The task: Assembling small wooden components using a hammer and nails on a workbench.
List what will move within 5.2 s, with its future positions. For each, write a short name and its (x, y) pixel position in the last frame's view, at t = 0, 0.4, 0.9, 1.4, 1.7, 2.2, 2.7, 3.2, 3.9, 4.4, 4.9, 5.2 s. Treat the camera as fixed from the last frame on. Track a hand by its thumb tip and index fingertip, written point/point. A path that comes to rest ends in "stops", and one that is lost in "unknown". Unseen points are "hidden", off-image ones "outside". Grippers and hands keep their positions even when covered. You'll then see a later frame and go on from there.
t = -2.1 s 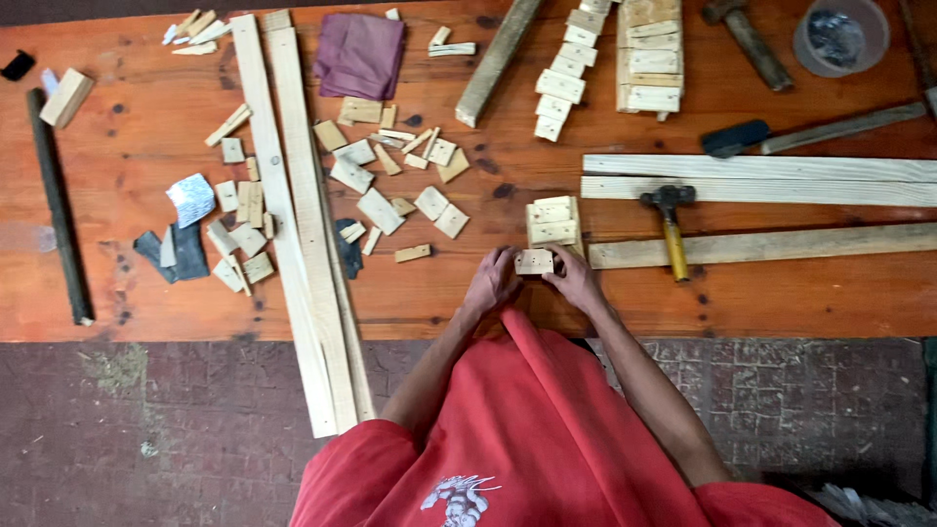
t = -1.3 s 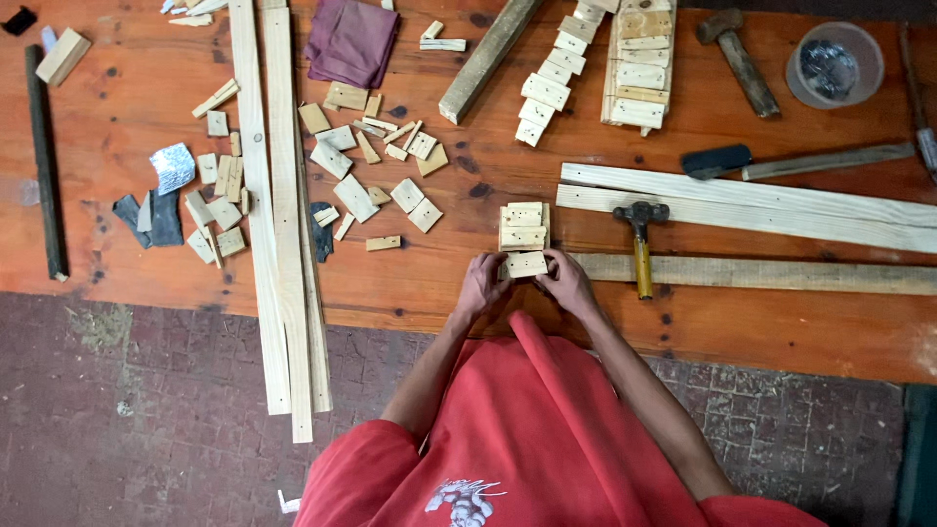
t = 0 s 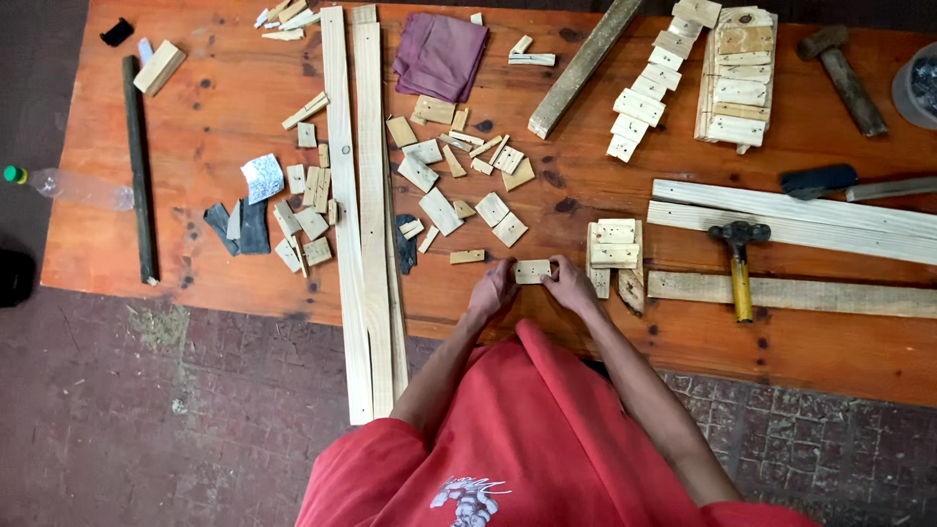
thin tapered wooden slat: (454, 161) (454, 161) (454, 161) (454, 161) (454, 161) (454, 161) (454, 161) (454, 161) (454, 161) (455, 170) (476, 167) (516, 200)
left hand: (517, 286)/(516, 261) (513, 281)/(510, 259) (502, 268)/(502, 251) (475, 209)/(479, 200) (452, 159)/(451, 151) (445, 152)/(440, 132) (438, 146)/(439, 134) (452, 156)/(444, 146) (449, 154)/(448, 154) (444, 160)/(451, 151) (457, 158)/(459, 165) (497, 194)/(495, 201)
right hand: (539, 278)/(547, 262) (540, 272)/(549, 260) (541, 266)/(550, 259) (532, 246)/(540, 246) (513, 214)/(521, 210) (470, 158)/(475, 145) (475, 156)/(479, 147) (487, 162)/(488, 147) (481, 155)/(476, 149) (457, 184)/(465, 169) (497, 168)/(496, 166) (535, 202)/(532, 202)

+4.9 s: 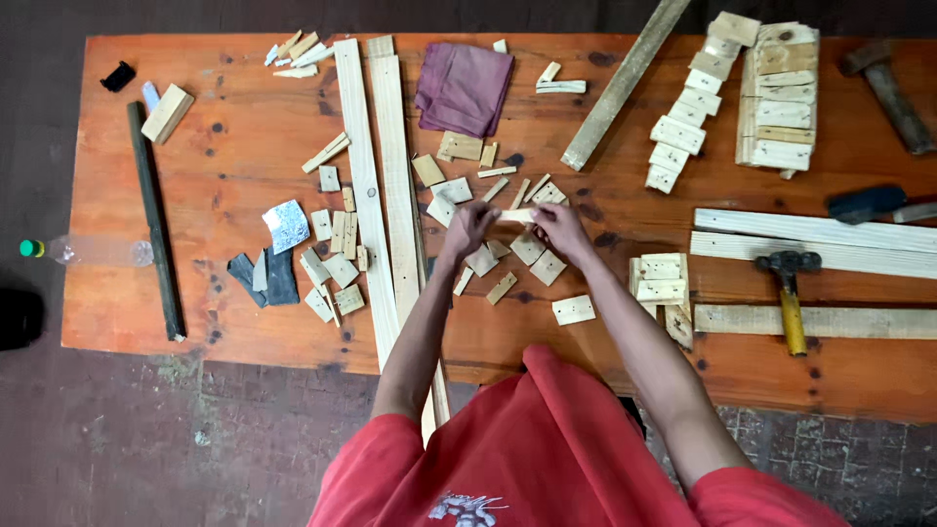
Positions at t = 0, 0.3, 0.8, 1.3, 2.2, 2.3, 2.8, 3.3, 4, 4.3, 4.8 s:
thin tapered wooden slat: (515, 215) (561, 251) (636, 328) (671, 322) (677, 315) (676, 315) (673, 313) (669, 313) (669, 311) (668, 311) (681, 315)
left hand: (498, 210)/(498, 214) (541, 246)/(538, 251) (616, 320)/(614, 321) (645, 321)/(638, 314) (653, 319)/(648, 313) (652, 319)/(647, 313) (652, 320)/(647, 314) (652, 319)/(645, 314) (654, 318)/(646, 314) (653, 321)/(645, 316) (670, 308)/(669, 306)
right hand: (535, 212)/(533, 210) (576, 247)/(572, 245) (646, 321)/(643, 316) (677, 331)/(683, 315) (687, 323)/(693, 311) (687, 322)/(692, 310) (687, 321)/(691, 309) (686, 321)/(689, 309) (687, 322)/(692, 309) (688, 324)/(694, 312) (707, 313)/(713, 305)

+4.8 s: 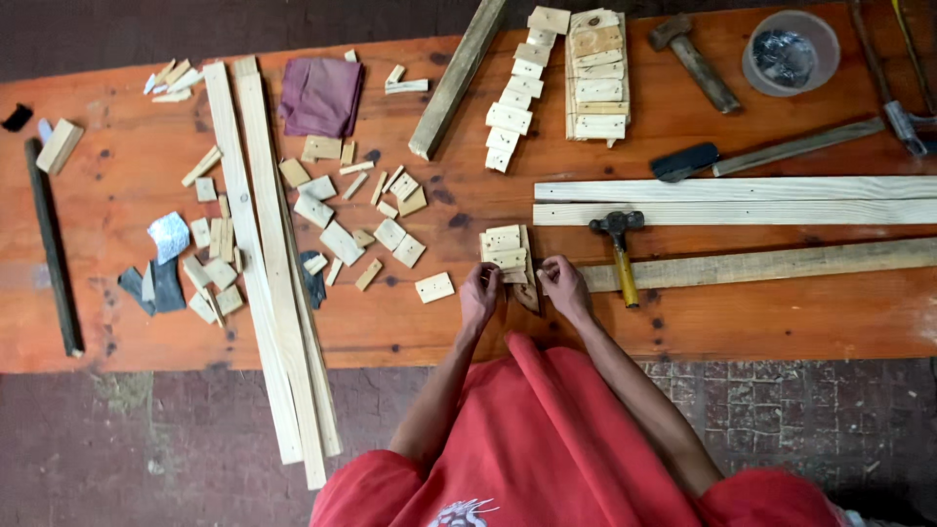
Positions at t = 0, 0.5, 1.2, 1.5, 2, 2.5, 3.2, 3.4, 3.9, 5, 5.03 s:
small metal nail: hidden hidden hidden hidden hidden hidden hidden (789, 68) (823, 85) (696, 181) (692, 184)
left hand: (496, 270)/(498, 270) (534, 250)/(536, 249) (730, 180)/(728, 186) (776, 139)/(769, 140) (796, 101)/(785, 108) (799, 91)/(786, 97) (786, 94)/(779, 97) (789, 90)/(781, 95) (846, 76)/(843, 69) (696, 186)/(699, 192) (692, 189)/(694, 194)
right hand: (539, 274)/(545, 265) (561, 258)/(566, 254) (740, 194)/(740, 189) (801, 138)/(801, 134) (811, 68)/(806, 71) (808, 60)/(802, 69) (791, 73)/(783, 73) (801, 66)/(799, 73) (812, 92)/(803, 97) (705, 183)/(701, 174) (700, 186)/(697, 178)

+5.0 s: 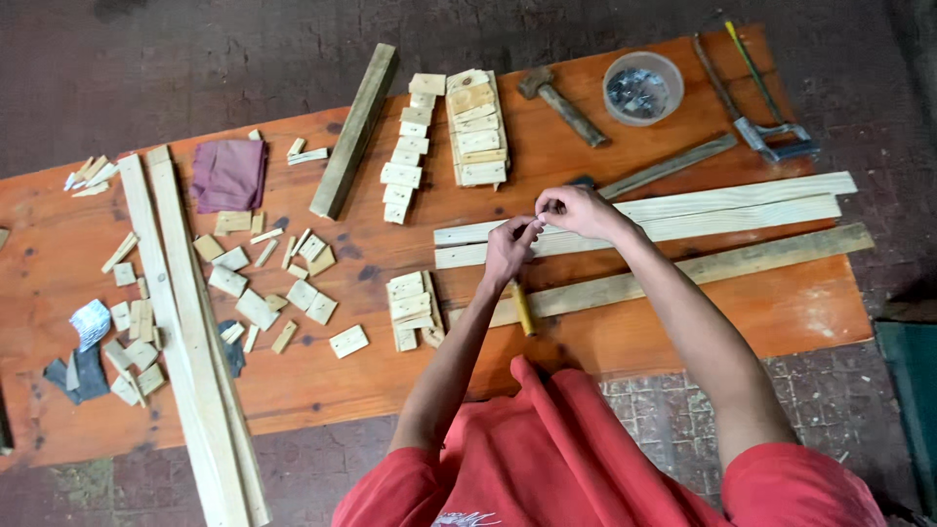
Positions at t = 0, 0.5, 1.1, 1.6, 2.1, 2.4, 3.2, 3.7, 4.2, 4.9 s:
yellow-handled ball-peen hammer: (518, 290) (518, 290) (518, 290) (518, 290) (518, 290) (518, 290) (511, 277) (512, 277) (522, 272) (452, 323)
small metal nail: (537, 218) (512, 239) (509, 267) (461, 311) (472, 299) (459, 298) (470, 305) (476, 303) (461, 307) (389, 329)
left hand: (536, 223)/(540, 227) (517, 244)/(513, 240) (512, 272)/(509, 268) (463, 312)/(462, 308) (471, 302)/(471, 298) (458, 304)/(458, 299) (470, 306)/(469, 302) (478, 304)/(476, 300) (464, 309)/(461, 305) (388, 331)/(385, 326)
right hand: (545, 218)/(542, 211) (521, 243)/(517, 237) (515, 269)/(512, 258) (488, 286)/(482, 279) (503, 299)/(497, 293) (476, 296)/(470, 289) (491, 293)/(491, 283) (506, 303)/(520, 284) (523, 291)/(528, 281) (437, 337)/(451, 346)

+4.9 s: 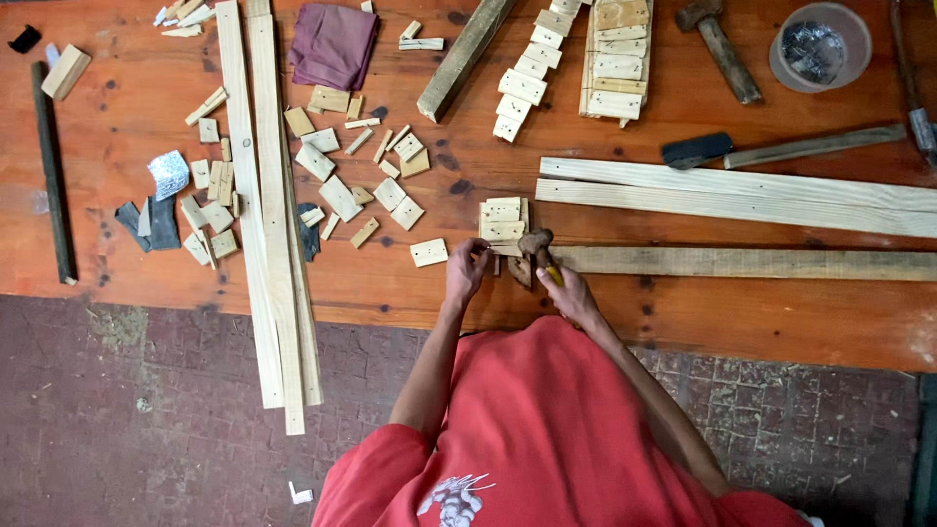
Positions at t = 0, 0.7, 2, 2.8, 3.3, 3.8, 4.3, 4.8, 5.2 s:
yellow-handled ball-peen hammer: (545, 261) (531, 270) (514, 260) (512, 261) (512, 260) (511, 256) stops
left hand: (488, 252)/(487, 246) (488, 249)/(487, 247) (490, 252)/(490, 247) (489, 250)/(489, 246) (487, 252)/(488, 247) (489, 252)/(489, 247) (490, 255)/(488, 247) (489, 256)/(485, 236) (492, 254)/(486, 227)
right hand: (541, 270)/(548, 282) (522, 279)/(535, 294) (519, 261)/(522, 286) (515, 264)/(520, 288) stops

